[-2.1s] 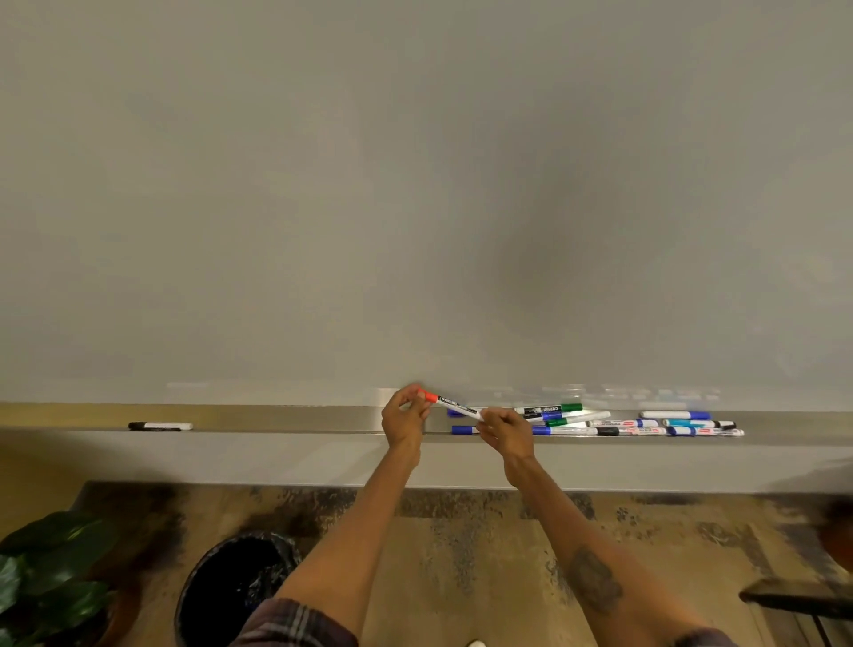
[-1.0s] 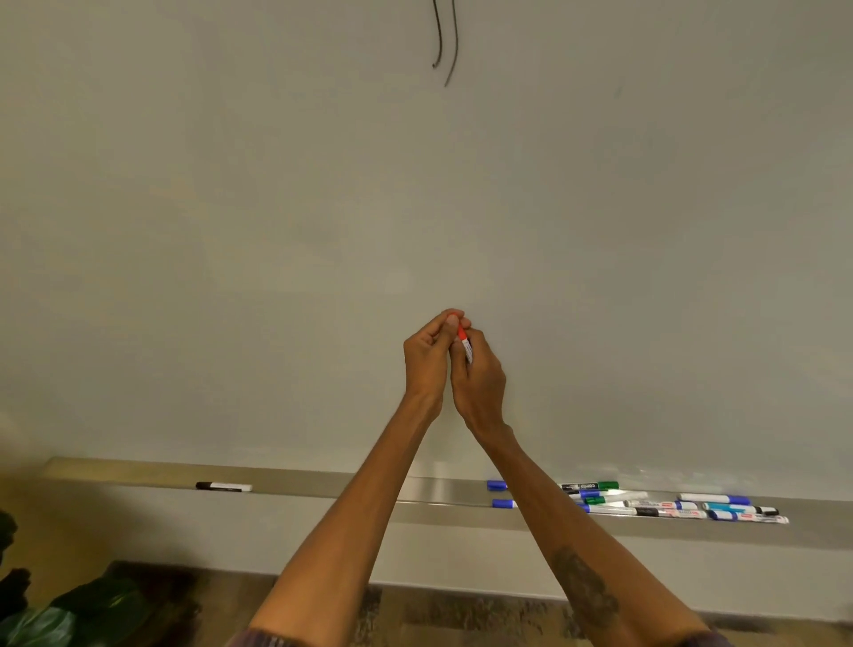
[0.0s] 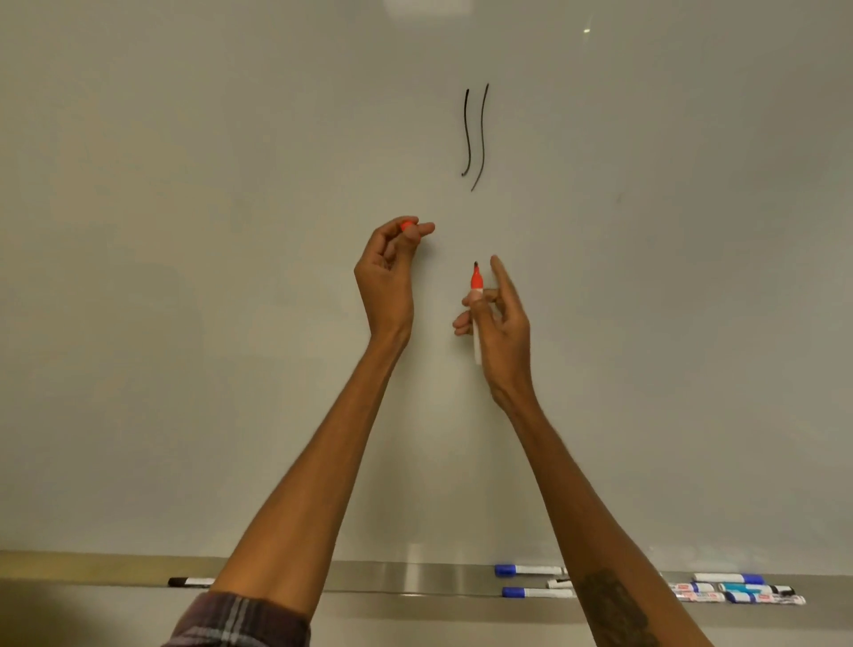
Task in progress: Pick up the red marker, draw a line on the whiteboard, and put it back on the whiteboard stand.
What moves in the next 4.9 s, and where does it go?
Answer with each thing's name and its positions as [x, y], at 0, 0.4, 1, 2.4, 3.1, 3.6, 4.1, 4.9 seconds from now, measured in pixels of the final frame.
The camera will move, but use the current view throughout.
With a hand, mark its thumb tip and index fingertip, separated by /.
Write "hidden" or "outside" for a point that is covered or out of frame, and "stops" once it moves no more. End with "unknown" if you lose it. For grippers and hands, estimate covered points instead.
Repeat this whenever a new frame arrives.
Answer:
red-capped white marker: [477, 313] [513, 233] [530, 163] [526, 145] [470, 278] [410, 312] [363, 335] [244, 423]
left hand: [414, 228]/[416, 223] [424, 184]/[420, 166] [434, 193]/[417, 165] [439, 195]/[430, 172] [394, 221]/[380, 202] [335, 282]/[340, 269] [307, 315]/[314, 304] [194, 408]/[198, 402]
right hand: [481, 286]/[491, 257] [522, 219]/[510, 195] [514, 144]/[516, 134] [515, 142]/[520, 122] [465, 273]/[451, 258] [400, 306]/[386, 294] [352, 333]/[347, 323] [257, 435]/[257, 426]

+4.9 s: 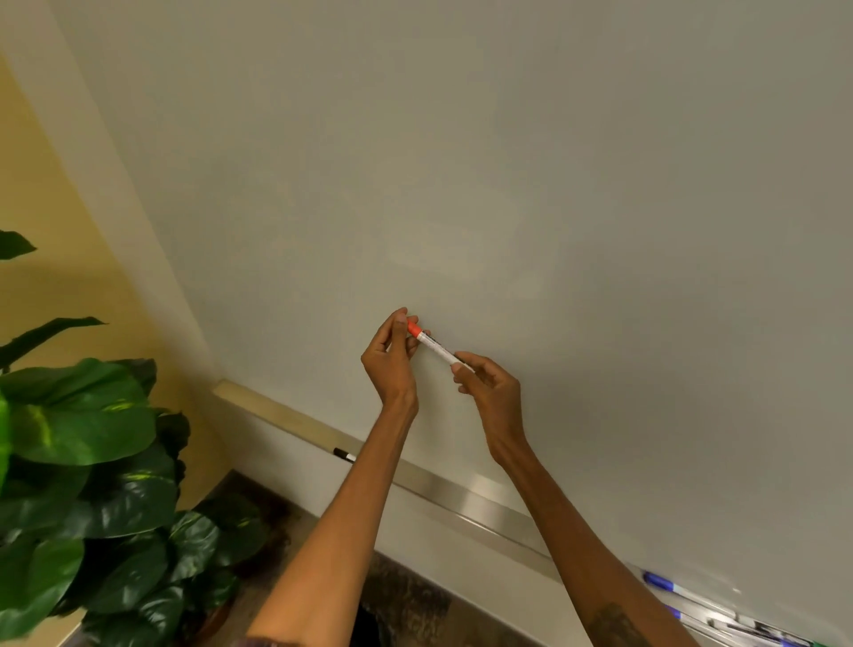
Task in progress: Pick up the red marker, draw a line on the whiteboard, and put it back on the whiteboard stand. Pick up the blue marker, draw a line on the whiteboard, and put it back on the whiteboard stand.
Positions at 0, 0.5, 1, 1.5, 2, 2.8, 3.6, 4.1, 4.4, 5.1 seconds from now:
red-capped white marker: [439, 348] [388, 420] [376, 449] [365, 455] stops
blue-capped marker with black label: [696, 624] [696, 624] [696, 624] [696, 624] [696, 624] [696, 624] [696, 624] [693, 620] [690, 596] [701, 514]
left hand: [402, 322]/[404, 316] [356, 398]/[357, 394] [346, 454]/[340, 450] [342, 495]/[344, 492] [355, 494]/[357, 491] [531, 540]/[532, 534] [667, 614]/[668, 621] [665, 604]/[671, 603] [654, 569]/[650, 561] [710, 493]/[710, 484]
right hand: [458, 368]/[457, 357] [406, 436]/[404, 426] [397, 458]/[395, 454] [387, 464]/[384, 461] [395, 475]/[391, 459] [565, 542]/[556, 525] outside outside/[752, 636] [736, 614]/[734, 612] [706, 514]/[696, 500]

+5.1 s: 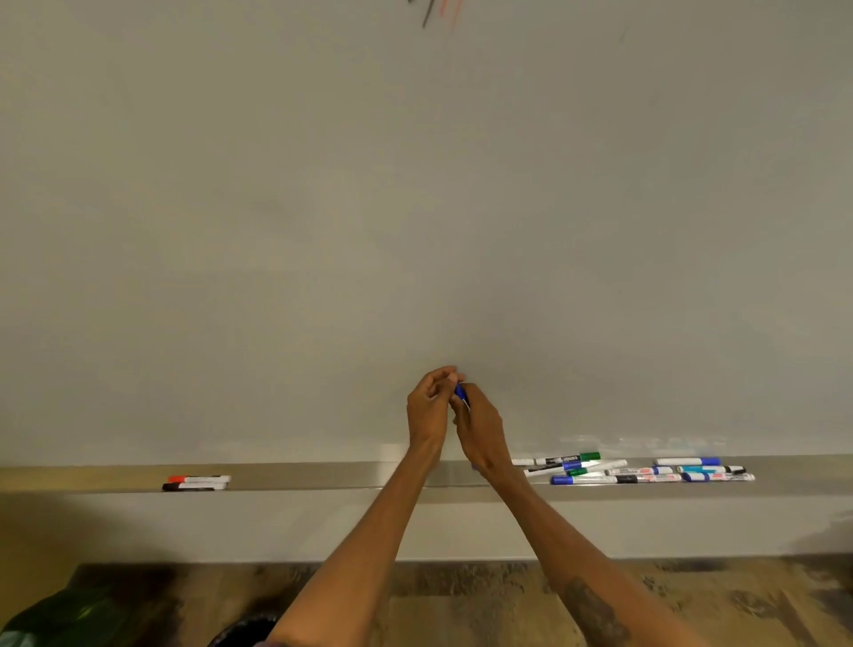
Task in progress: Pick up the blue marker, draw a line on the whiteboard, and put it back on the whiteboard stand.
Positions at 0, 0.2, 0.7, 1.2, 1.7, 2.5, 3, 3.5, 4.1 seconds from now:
blue-capped marker with black label: [464, 398] [455, 375] [457, 328] [488, 216] [533, 130] outside [508, 77] [532, 52] [434, 159]
left hand: [452, 378]/[455, 372] [441, 355]/[449, 350] [436, 294]/[450, 291] [414, 134]/[421, 118] outside [373, 13]/outside [375, 6]/outside [377, 13]/outside [311, 89]/[300, 69]
right hand: [455, 395]/[451, 388] [447, 373]/[444, 367] [446, 319]/[450, 312] [485, 202]/[514, 151] [540, 96]/[521, 56] outside [490, 22]/outside [506, 12]/outside [419, 144]/[397, 124]

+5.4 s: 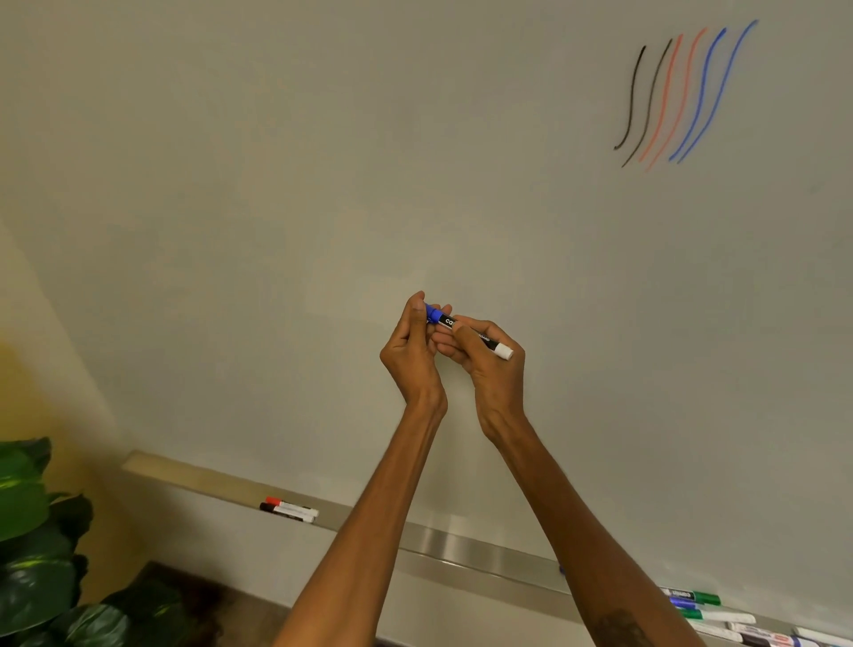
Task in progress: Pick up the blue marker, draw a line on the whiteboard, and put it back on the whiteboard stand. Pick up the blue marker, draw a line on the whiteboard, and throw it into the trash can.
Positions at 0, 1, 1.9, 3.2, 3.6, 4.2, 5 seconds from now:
blue-capped marker with black label: [469, 332] [329, 441] [304, 497] [295, 499] stops
left hand: [418, 312]/[419, 300] [291, 422]/[291, 420] [285, 520]/[286, 517] [319, 532]/[321, 530] [417, 532]/[419, 529] [546, 564]/[549, 558] [572, 578]/[558, 561]
right hand: [457, 328]/[452, 318] [343, 454]/[339, 444] [323, 500]/[321, 499] [363, 512]/[358, 509] [456, 530]/[447, 519] [615, 585]/[616, 575] [631, 591]/[629, 584]

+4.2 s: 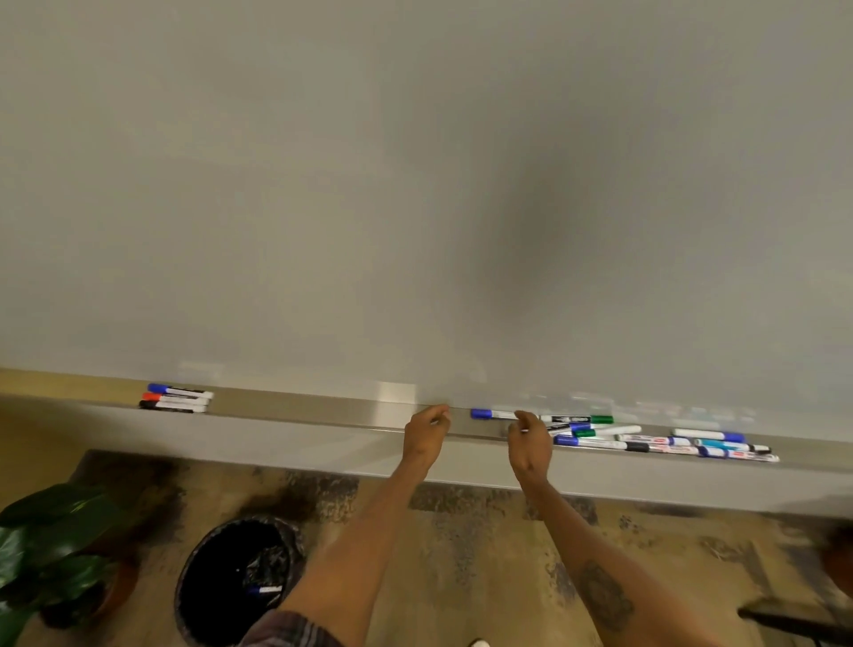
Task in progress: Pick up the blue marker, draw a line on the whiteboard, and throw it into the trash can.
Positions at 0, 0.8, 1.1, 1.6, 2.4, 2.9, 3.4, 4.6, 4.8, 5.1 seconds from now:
blue-capped white marker: [504, 415] [501, 416] [491, 418] [464, 409] [435, 344] [450, 275] [524, 120] outside outside outside
left hand: [449, 420]/[454, 413] [479, 423]/[468, 408] [472, 423]/[466, 413] [433, 396]/[435, 386] [416, 327]/[434, 321] [422, 244]/[451, 244] outside outside outside outside
right hand: [516, 427]/[520, 416] [532, 428]/[532, 421] [529, 429]/[522, 426] [495, 421]/[494, 426] [424, 344]/[423, 330] [440, 270]/[444, 251] [540, 68]/outside unknown

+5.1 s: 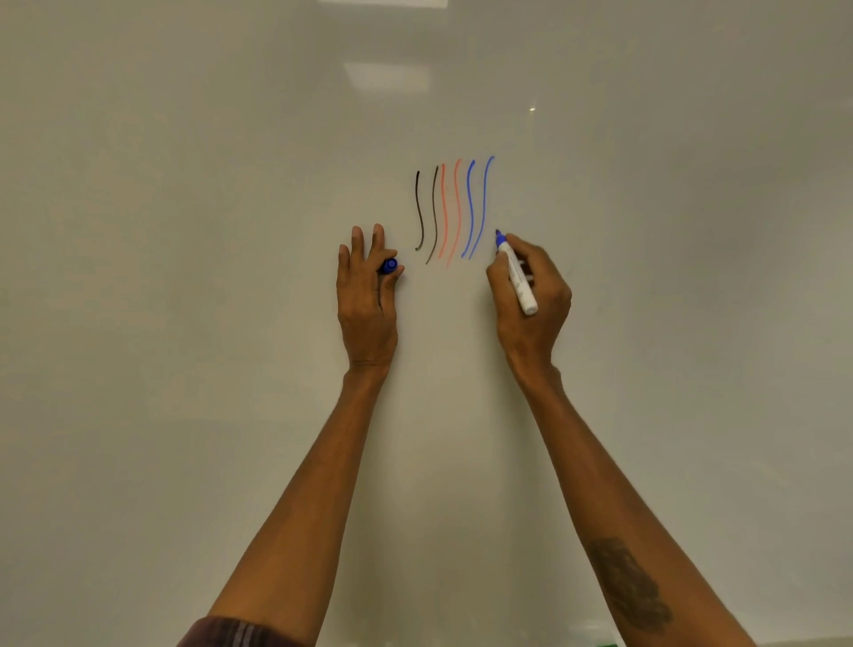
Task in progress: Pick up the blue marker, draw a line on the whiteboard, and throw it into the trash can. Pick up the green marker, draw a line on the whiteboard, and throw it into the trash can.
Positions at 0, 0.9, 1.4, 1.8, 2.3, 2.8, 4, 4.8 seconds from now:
blue-capped white marker: [517, 273] [517, 318] [411, 378] [360, 411] [312, 452] [240, 532] outside outside
left hand: [392, 268]/[370, 239] [390, 270]/[379, 241] [311, 352]/[319, 345] [281, 401]/[292, 391] [215, 458]/[233, 443] [122, 553]/[140, 537] outside outside
right hand: [502, 259]/[507, 243] [497, 309]/[495, 294] [390, 382]/[378, 373] [330, 425]/[324, 412] [264, 473]/[264, 460] [182, 557]/[175, 551] outside outside

